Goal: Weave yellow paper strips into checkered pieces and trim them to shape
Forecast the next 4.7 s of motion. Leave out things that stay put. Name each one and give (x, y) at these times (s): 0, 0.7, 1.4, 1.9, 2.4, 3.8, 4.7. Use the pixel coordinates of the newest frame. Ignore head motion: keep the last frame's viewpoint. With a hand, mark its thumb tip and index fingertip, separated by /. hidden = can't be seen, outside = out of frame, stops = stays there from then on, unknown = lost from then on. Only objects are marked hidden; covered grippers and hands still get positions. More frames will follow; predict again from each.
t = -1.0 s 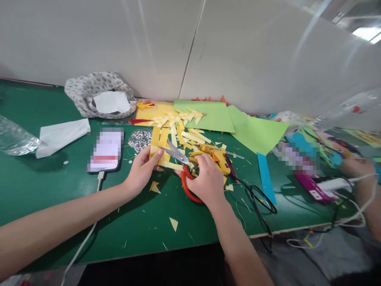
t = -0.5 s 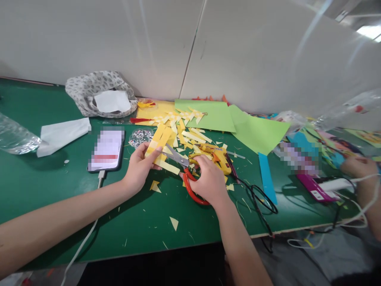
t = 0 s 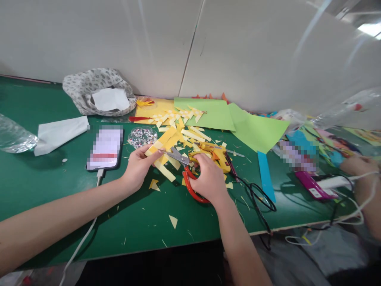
red-handled scissors: (189, 166) (188, 166) (187, 167) (187, 167) (187, 167) (209, 159) (205, 156)
yellow checkered woven paper piece: (162, 149) (167, 152) (167, 152) (167, 152) (167, 152) (165, 155) (175, 165)
left hand: (164, 150)/(163, 148) (167, 154)/(166, 152) (168, 154)/(167, 155) (168, 155)/(167, 155) (168, 155)/(167, 155) (167, 156)/(160, 148) (172, 161)/(165, 159)
right hand: (188, 172)/(191, 160) (184, 172)/(190, 162) (184, 173)/(189, 167) (185, 174)/(192, 172) (185, 174)/(192, 174) (194, 156)/(203, 155) (187, 163)/(197, 160)

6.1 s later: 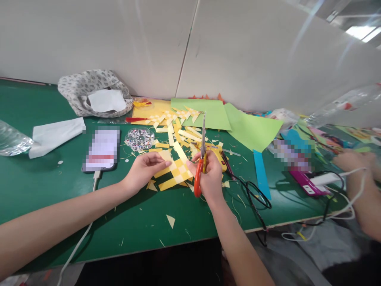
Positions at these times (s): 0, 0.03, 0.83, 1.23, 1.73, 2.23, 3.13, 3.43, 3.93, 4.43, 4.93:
red-handled scissors: (202, 157) (201, 157) (183, 165) (183, 165) (183, 166) (183, 166) (183, 166) (183, 166) (183, 166) (182, 166) (203, 158)
yellow checkered woven paper piece: (178, 170) (177, 169) (169, 160) (170, 161) (170, 162) (170, 162) (169, 163) (169, 163) (170, 163) (170, 163) (174, 159)
left hand: (171, 164)/(166, 164) (170, 162)/(165, 163) (165, 154)/(160, 153) (165, 156)/(164, 153) (165, 156)/(164, 154) (166, 157)/(163, 157) (165, 155)/(162, 158) (165, 154)/(164, 156) (166, 156)/(164, 158) (167, 156)/(165, 158) (164, 152)/(161, 156)
right hand: (188, 163)/(196, 158) (188, 164)/(196, 158) (180, 169)/(187, 163) (180, 170)/(187, 163) (180, 171)/(186, 165) (181, 172)/(186, 168) (181, 171)/(186, 168) (182, 169)/(186, 168) (181, 171)/(185, 166) (182, 170)/(186, 168) (188, 161)/(195, 163)

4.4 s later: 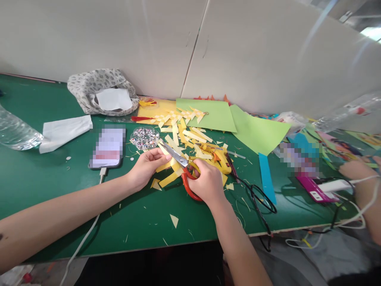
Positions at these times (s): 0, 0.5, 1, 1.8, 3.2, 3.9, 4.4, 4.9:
red-handled scissors: (187, 166) (208, 159) (207, 156) (214, 156) (206, 160) (185, 167) stops
yellow checkered woven paper piece: (175, 163) (179, 159) (182, 177) (184, 174) (169, 153) (159, 140) stops
left hand: (172, 156)/(171, 158) (170, 152)/(167, 156) (179, 170)/(173, 162) (180, 174)/(175, 162) (179, 169)/(180, 164) (166, 152)/(160, 148) (166, 152)/(163, 144) (168, 154)/(165, 145)
right hand: (186, 170)/(190, 168) (193, 162)/(200, 164) (188, 165)/(199, 161) (192, 163)/(204, 160) (183, 166)/(196, 165) (177, 173)/(188, 167) (178, 172)/(189, 163) (180, 171)/(189, 161)

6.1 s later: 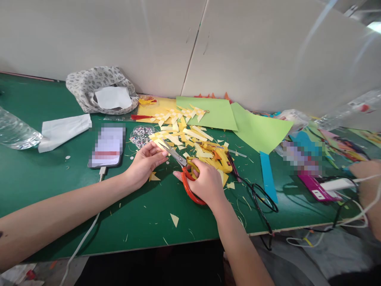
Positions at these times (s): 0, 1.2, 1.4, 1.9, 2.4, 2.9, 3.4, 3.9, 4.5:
red-handled scissors: (185, 165) (185, 166) (185, 166) (184, 165) (202, 161) (209, 155) (199, 159) stops
yellow checkered woven paper piece: (159, 138) (161, 142) (162, 142) (162, 142) (167, 134) (178, 145) (170, 151) stops
left hand: (168, 153)/(164, 149) (166, 149)/(162, 151) (166, 149)/(162, 151) (168, 151)/(164, 153) (168, 151)/(166, 144) (178, 166)/(178, 155) stops
right hand: (177, 172)/(188, 169) (176, 172)/(191, 175) (176, 172)/(191, 175) (177, 171)/(190, 173) (189, 161)/(195, 166) (188, 163)/(199, 161) (181, 171)/(191, 165) stops

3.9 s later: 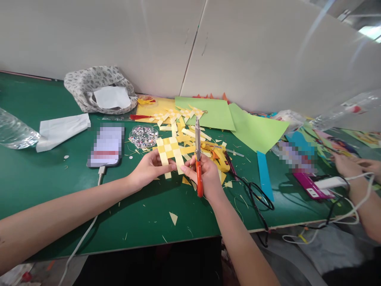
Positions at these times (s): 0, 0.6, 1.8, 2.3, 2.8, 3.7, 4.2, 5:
red-handled scissors: (198, 158) (198, 158) (201, 158) (192, 161) (186, 165) stops
yellow checkered woven paper piece: (169, 151) (169, 151) (168, 155) (154, 143) (148, 140) stops
left hand: (177, 167)/(175, 156) (177, 166)/(175, 155) (179, 169)/(179, 161) (172, 157)/(165, 155) (167, 149)/(163, 148) (167, 151)/(164, 150) (168, 151)/(164, 148) (168, 155)/(167, 146)
right hand: (180, 170)/(190, 165) (180, 169)/(189, 164) (181, 167)/(191, 163) (182, 169)/(192, 164) (181, 170)/(190, 166) (180, 172)/(188, 166) (178, 171)/(188, 171) (181, 172)/(191, 173)

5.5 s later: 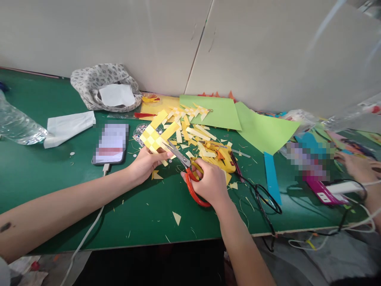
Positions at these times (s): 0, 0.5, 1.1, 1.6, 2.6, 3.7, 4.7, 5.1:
red-handled scissors: (190, 166) (189, 166) (189, 165) (210, 157) (216, 154) (216, 156) (220, 154) (225, 153)
yellow checkered woven paper piece: (154, 138) (155, 138) (156, 139) (161, 143) (174, 168) (173, 151) (168, 148) (168, 149)
left hand: (173, 155)/(171, 145) (173, 153)/(169, 149) (173, 154)/(169, 150) (178, 162)/(175, 154) (181, 158)/(183, 165) (170, 159)/(183, 154) (179, 160)/(176, 153) (178, 160)/(176, 153)
right hand: (187, 173)/(195, 174) (184, 173)/(196, 175) (182, 171)/(197, 175) (197, 157)/(200, 161) (193, 163)/(205, 159) (193, 161)/(203, 158) (198, 159)/(208, 158) (203, 153)/(211, 157)

